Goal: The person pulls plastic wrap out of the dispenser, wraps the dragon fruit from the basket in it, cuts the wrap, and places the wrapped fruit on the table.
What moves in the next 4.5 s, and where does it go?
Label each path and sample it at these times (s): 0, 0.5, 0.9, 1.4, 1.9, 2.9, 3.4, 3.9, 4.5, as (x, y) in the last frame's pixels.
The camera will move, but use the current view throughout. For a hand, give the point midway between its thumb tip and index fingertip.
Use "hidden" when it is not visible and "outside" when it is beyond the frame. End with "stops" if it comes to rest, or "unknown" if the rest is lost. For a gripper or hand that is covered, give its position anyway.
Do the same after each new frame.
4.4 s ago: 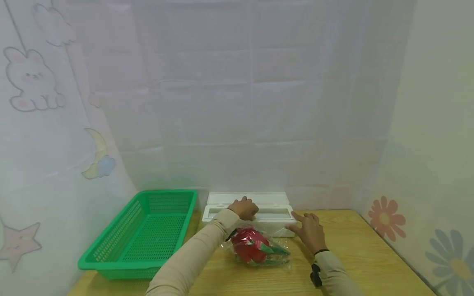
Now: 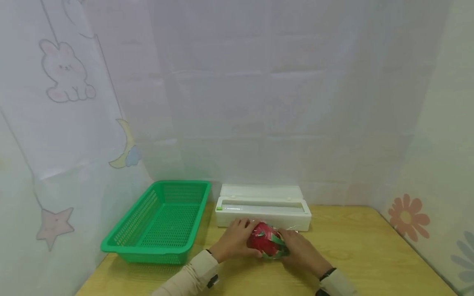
left hand: (266, 239) (261, 237) (259, 231) (251, 231) (247, 232) (236, 237) (244, 230) (245, 230) (251, 226)
right hand: (286, 247) (287, 252) (287, 249) (293, 245) (295, 242) (291, 256) stops

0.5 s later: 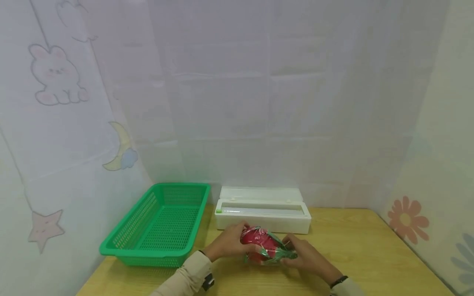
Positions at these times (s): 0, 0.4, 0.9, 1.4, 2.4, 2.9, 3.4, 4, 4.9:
left hand: (261, 240) (259, 233) (250, 234) (246, 234) (236, 240) (243, 233) (245, 233) (251, 228) (253, 230)
right hand: (286, 254) (286, 251) (293, 247) (295, 244) (291, 258) (291, 258) (292, 258) (289, 258) (287, 262)

